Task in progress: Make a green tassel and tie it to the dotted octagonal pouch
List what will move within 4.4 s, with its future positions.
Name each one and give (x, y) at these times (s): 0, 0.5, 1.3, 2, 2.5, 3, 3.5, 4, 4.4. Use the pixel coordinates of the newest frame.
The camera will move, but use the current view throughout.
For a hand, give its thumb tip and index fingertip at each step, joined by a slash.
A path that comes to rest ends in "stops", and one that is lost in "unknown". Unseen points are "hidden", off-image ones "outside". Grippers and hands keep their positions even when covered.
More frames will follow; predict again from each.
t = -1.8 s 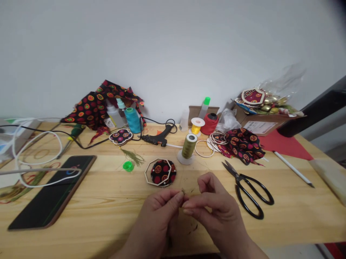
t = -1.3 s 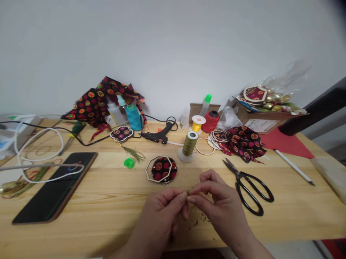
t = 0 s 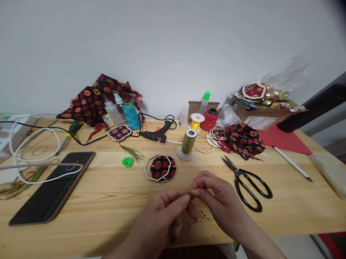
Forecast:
green thread tassel bundle: (191, 195) (190, 191) (190, 195) (193, 190) (192, 194) (192, 194) (186, 185) (185, 186) (183, 187)
left hand: (190, 195)/(196, 211) (189, 193)/(189, 212) (191, 198)/(193, 218) (192, 191)/(196, 210) (194, 194)/(199, 206) (194, 197)/(200, 213) (187, 190)/(192, 205) (185, 192)/(193, 202) (183, 190)/(185, 207)
right hand: (193, 189)/(194, 199) (194, 186)/(188, 182) (190, 195)/(192, 201) (196, 183)/(198, 191) (194, 184)/(197, 191) (194, 183)/(196, 190) (201, 180)/(196, 182) (188, 194)/(184, 200) (186, 191)/(187, 202)

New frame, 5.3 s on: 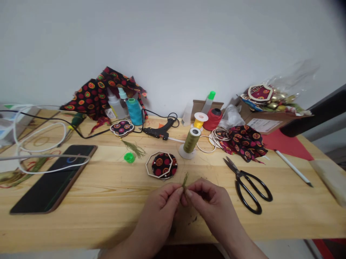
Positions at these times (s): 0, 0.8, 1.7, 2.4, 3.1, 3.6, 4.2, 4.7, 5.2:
green thread tassel bundle: (184, 183) (182, 183) (183, 183) (182, 182) stops
left hand: (183, 189)/(185, 204) (182, 185)/(183, 200) (184, 186)/(186, 197) (185, 185)/(189, 196) (185, 183)/(187, 197) (183, 182)/(185, 192) (189, 185)/(191, 199) (186, 184)/(191, 196) (185, 182)/(193, 191)
right hand: (187, 191)/(186, 201) (188, 191)/(190, 196) (184, 192)/(186, 198) (200, 189)/(202, 191) (216, 177)/(218, 184) (213, 180)/(212, 189) (187, 195)/(183, 200) (184, 198)/(180, 207) (184, 200)/(180, 211)

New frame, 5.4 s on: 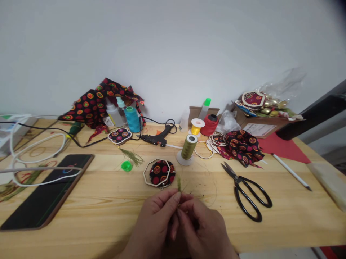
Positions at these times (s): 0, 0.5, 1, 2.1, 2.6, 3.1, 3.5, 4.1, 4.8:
green thread tassel bundle: (179, 189) (176, 190) (186, 194) (191, 200) (191, 198) (195, 201) (209, 190) (227, 175) (187, 221)
left hand: (183, 192)/(190, 202) (181, 189)/(189, 199) (192, 199)/(186, 218) (195, 203)/(188, 227) (193, 202)/(187, 227) (194, 204)/(195, 225) (190, 204)/(193, 220) (186, 210)/(195, 217) (191, 208)/(192, 224)
right hand: (181, 210)/(178, 222) (183, 224)/(174, 212) (187, 209)/(186, 210) (190, 195)/(197, 212) (189, 204)/(186, 205) (196, 193)/(202, 201) (228, 169)/(231, 175) (225, 171)/(227, 178) outside

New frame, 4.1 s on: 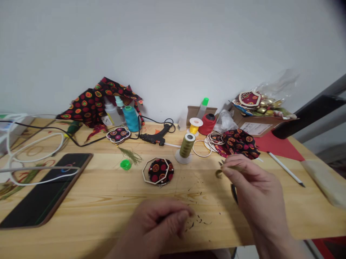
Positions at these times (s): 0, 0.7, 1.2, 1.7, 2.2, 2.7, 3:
green thread tassel bundle: (223, 171) (184, 216) (175, 204) (174, 205) (172, 202) (180, 217) (181, 217)
left hand: (184, 205)/(192, 212) (189, 204)/(190, 219) (183, 191)/(183, 198) (180, 189)/(183, 194) (179, 190)/(180, 194) (180, 191)/(183, 199) (180, 194)/(185, 203)
right hand: (221, 168)/(223, 174) outside/(184, 258) outside outside outside (230, 192)/(225, 186) (239, 185)/(239, 178)

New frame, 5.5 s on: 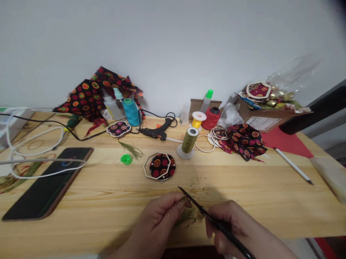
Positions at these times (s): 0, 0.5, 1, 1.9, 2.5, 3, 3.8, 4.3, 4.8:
green thread tassel bundle: (183, 215) (183, 216) (181, 216) (181, 218) (184, 217) (186, 214) (183, 209) (187, 189) (191, 192)
black scissors: (215, 222) (217, 220) (222, 245) (250, 184) stops
left hand: (186, 201)/(192, 216) (184, 199)/(189, 211) (172, 186)/(176, 189) (172, 188)/(177, 193) (182, 190)/(188, 199) (190, 186)/(195, 198) (189, 182)/(190, 196) (191, 188)/(192, 208) (193, 190)/(189, 211)
right hand: (212, 245)/(213, 248) (211, 245)/(217, 252) outside (215, 212)/(208, 217) (211, 204)/(208, 217) (212, 175)/(208, 184) (191, 194)/(190, 201) (191, 184)/(191, 192) (191, 196)/(186, 186)

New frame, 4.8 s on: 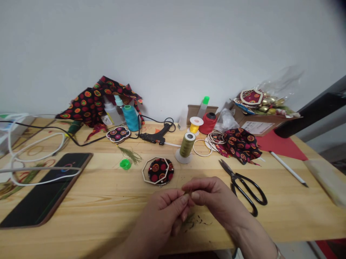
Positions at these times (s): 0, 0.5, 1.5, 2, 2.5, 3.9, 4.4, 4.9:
green thread tassel bundle: (189, 196) (194, 209) (186, 199) (188, 192) (189, 196) (191, 192) (193, 189) (190, 189)
left hand: (191, 193)/(187, 215) (201, 204)/(199, 221) (191, 190)/(195, 208) (191, 194)/(193, 206) (191, 193)/(187, 215) (190, 189)/(194, 202) (194, 194)/(196, 208) (190, 198)/(196, 213)
right hand: (188, 199)/(184, 190) (192, 212)/(187, 203) (189, 188)/(192, 194) (198, 182)/(187, 179) (188, 198)/(184, 188) (196, 177)/(201, 187) (196, 173)/(201, 182) (192, 176)/(197, 182)

